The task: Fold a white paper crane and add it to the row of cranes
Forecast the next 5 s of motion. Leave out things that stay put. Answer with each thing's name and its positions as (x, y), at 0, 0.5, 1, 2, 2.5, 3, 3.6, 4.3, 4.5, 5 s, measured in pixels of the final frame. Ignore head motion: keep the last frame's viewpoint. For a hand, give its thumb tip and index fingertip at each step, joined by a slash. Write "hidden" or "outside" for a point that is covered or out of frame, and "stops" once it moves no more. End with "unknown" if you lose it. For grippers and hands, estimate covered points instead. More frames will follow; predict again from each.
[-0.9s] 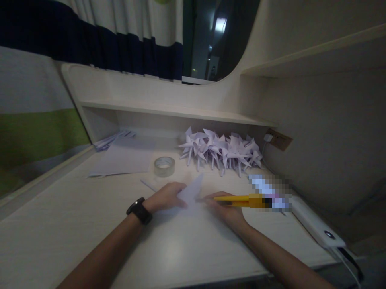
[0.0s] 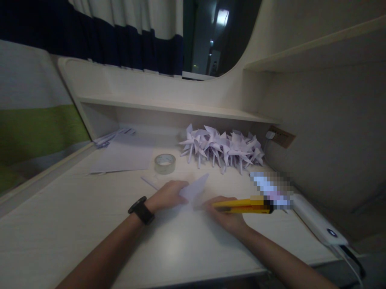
yellow utility knife: (238, 206) (239, 210) (240, 212) (241, 214) (244, 198) (244, 192) (250, 202) (248, 204) stops
creased white paper square: (191, 195) (189, 195) (190, 195) (191, 194) (190, 196) (190, 212) (181, 221) stops
left hand: (187, 201)/(189, 193) (189, 202)/(189, 193) (189, 205)/(191, 200) (188, 204)/(191, 199) (187, 206)/(188, 201) (188, 206)/(193, 197) (183, 207)/(192, 210) (189, 212)/(193, 207) (196, 214)/(197, 212) (196, 213)/(197, 213)
right hand: (207, 206)/(206, 206) (207, 209)/(206, 209) (208, 210)/(207, 210) (208, 212)/(206, 213) (213, 200)/(213, 197) (218, 193)/(219, 190) (223, 208)/(224, 203) (222, 211)/(222, 208) stops

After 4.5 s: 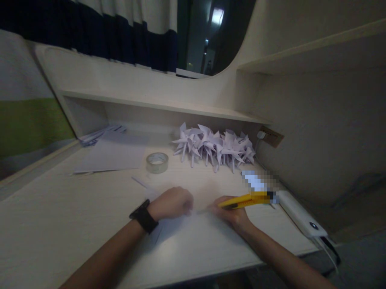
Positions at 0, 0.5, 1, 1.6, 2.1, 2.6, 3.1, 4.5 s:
yellow utility knife: (239, 201) (237, 203) (239, 205) (240, 208) (240, 209) (241, 209) (241, 209) (253, 193)
creased white paper square: (175, 222) (174, 220) (174, 220) (174, 221) (175, 221) (175, 221) (175, 220) (186, 213)
left hand: (188, 213)/(189, 211) (188, 212)/(189, 212) (188, 212)/(189, 211) (188, 211)/(188, 211) (190, 209)/(190, 212) (191, 211)/(191, 214) (192, 211)/(191, 213) (188, 188)/(192, 178)
right hand: (213, 209)/(213, 206) (212, 211)/(211, 208) (212, 213)/(212, 210) (212, 214)/(211, 211) (212, 216)/(211, 213) (212, 216)/(212, 213) (212, 217)/(212, 215) (230, 185)/(232, 183)

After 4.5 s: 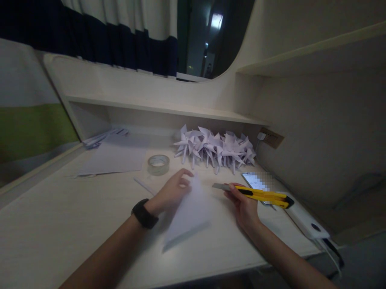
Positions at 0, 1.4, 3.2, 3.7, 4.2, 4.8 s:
yellow utility knife: (253, 193) (240, 196) (240, 208) (238, 206) (238, 207) (241, 208)
creased white paper square: (188, 214) (188, 182) (209, 192) (214, 193) (224, 192) (187, 184)
left hand: (189, 189)/(193, 180) (188, 187)/(187, 182) (213, 182)/(205, 183) (220, 184)/(214, 184) (222, 197)/(219, 195) (186, 181)/(185, 177)
right hand: (231, 186)/(232, 184) (217, 199)/(218, 197) (212, 208)/(211, 207) stops

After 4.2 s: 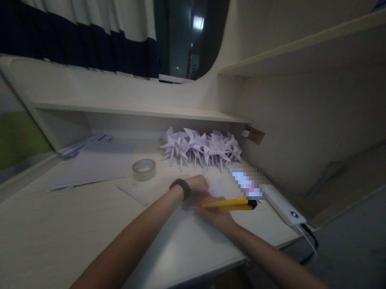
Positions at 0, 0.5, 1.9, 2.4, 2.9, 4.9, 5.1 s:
yellow utility knife: (223, 205) (225, 205) hidden (224, 212) (225, 219) (233, 215) (235, 209)
creased white paper square: (211, 191) (173, 186) stops
left hand: (209, 196)/(206, 194) (171, 184)/(172, 180) (180, 207)/(175, 212) (182, 205)/(176, 215) (180, 203)/(175, 216) (179, 200)/(176, 212) (179, 199)/(177, 210)

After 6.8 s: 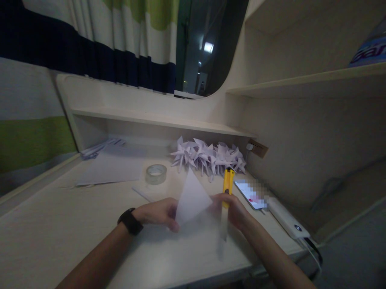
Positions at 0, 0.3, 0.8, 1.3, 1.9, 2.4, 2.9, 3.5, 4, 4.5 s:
yellow utility knife: (227, 197) (222, 193) (222, 189) (217, 193) (221, 189) (217, 193) (241, 183) (228, 198) (225, 206) (225, 207)
creased white paper square: (192, 200) (189, 202) (190, 194) (189, 192) (183, 191) (187, 193) (183, 190) stops
left hand: (180, 235)/(187, 225) (173, 230)/(183, 210) (194, 213)/(190, 181) (193, 205)/(188, 182) (173, 176)/(183, 180) (183, 192)/(186, 182) (179, 184)/(180, 179) (180, 187)/(182, 181) stops
right hand: (216, 197)/(215, 201) (207, 198)/(212, 205) (201, 195)/(204, 201) (197, 201)/(198, 203) (204, 199)/(205, 202) (210, 203)/(214, 209) (224, 184)/(219, 190) (202, 187)/(201, 189) (200, 192)/(198, 193) (199, 193)/(198, 193)

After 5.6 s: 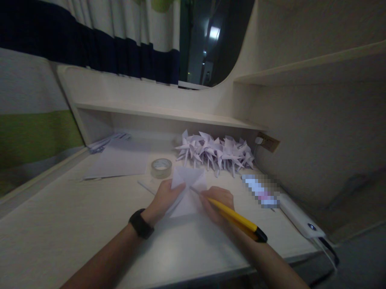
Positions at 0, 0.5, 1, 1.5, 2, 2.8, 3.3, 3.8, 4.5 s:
yellow utility knife: (232, 215) (229, 220) (217, 225) (220, 207) (213, 227) (216, 217) (230, 194) (232, 212) (217, 204)
creased white paper square: (188, 189) (187, 188) (185, 185) (189, 185) (188, 184) (186, 180) (184, 179) (184, 182) (182, 197)
left hand: (187, 183)/(188, 182) (186, 183)/(188, 183) (182, 181)/(183, 183) (184, 185)/(185, 192) (183, 182)/(183, 189) (181, 176)/(181, 181) (180, 176)/(181, 176) (179, 180)/(181, 176) (177, 195)/(179, 190)
right hand: (203, 199)/(200, 200) (199, 200)/(196, 199) (194, 213)/(194, 197) (197, 196)/(197, 192) (193, 212)/(192, 197) (195, 204)/(194, 189) (209, 180)/(202, 179) (219, 200)/(217, 188) (215, 193)/(210, 190)

